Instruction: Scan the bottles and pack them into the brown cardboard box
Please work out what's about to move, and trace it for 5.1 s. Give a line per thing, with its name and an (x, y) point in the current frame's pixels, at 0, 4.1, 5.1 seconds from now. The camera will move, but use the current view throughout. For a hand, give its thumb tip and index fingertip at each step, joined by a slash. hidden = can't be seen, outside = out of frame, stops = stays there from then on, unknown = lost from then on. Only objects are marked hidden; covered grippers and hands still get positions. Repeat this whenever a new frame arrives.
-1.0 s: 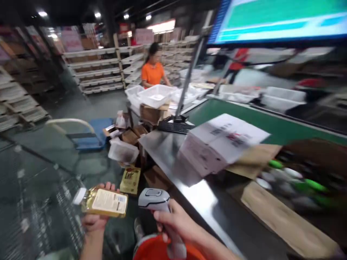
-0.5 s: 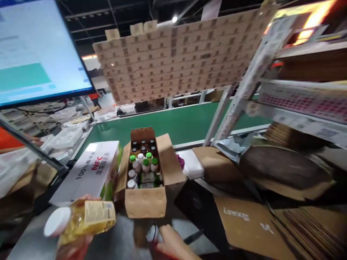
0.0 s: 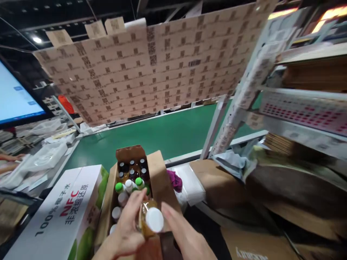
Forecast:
yellow drink bottle with white cap: (150, 218) (146, 185) (146, 185)
yellow drink bottle with white cap: hidden outside (141, 205)
left hand: (151, 225)/(146, 190) (71, 259)/(76, 232) (144, 216)/(142, 196)
right hand: (155, 249)/(153, 202) outside unknown

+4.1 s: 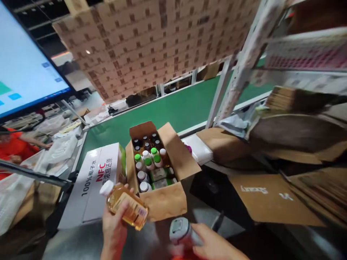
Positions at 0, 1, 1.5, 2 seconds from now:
yellow drink bottle with white cap: (126, 206) (161, 170) (152, 174) (141, 179)
gray handheld barcode scanner: (183, 233) hidden hidden (188, 192)
left hand: (124, 197)/(118, 187) (165, 177)/(161, 163) unknown

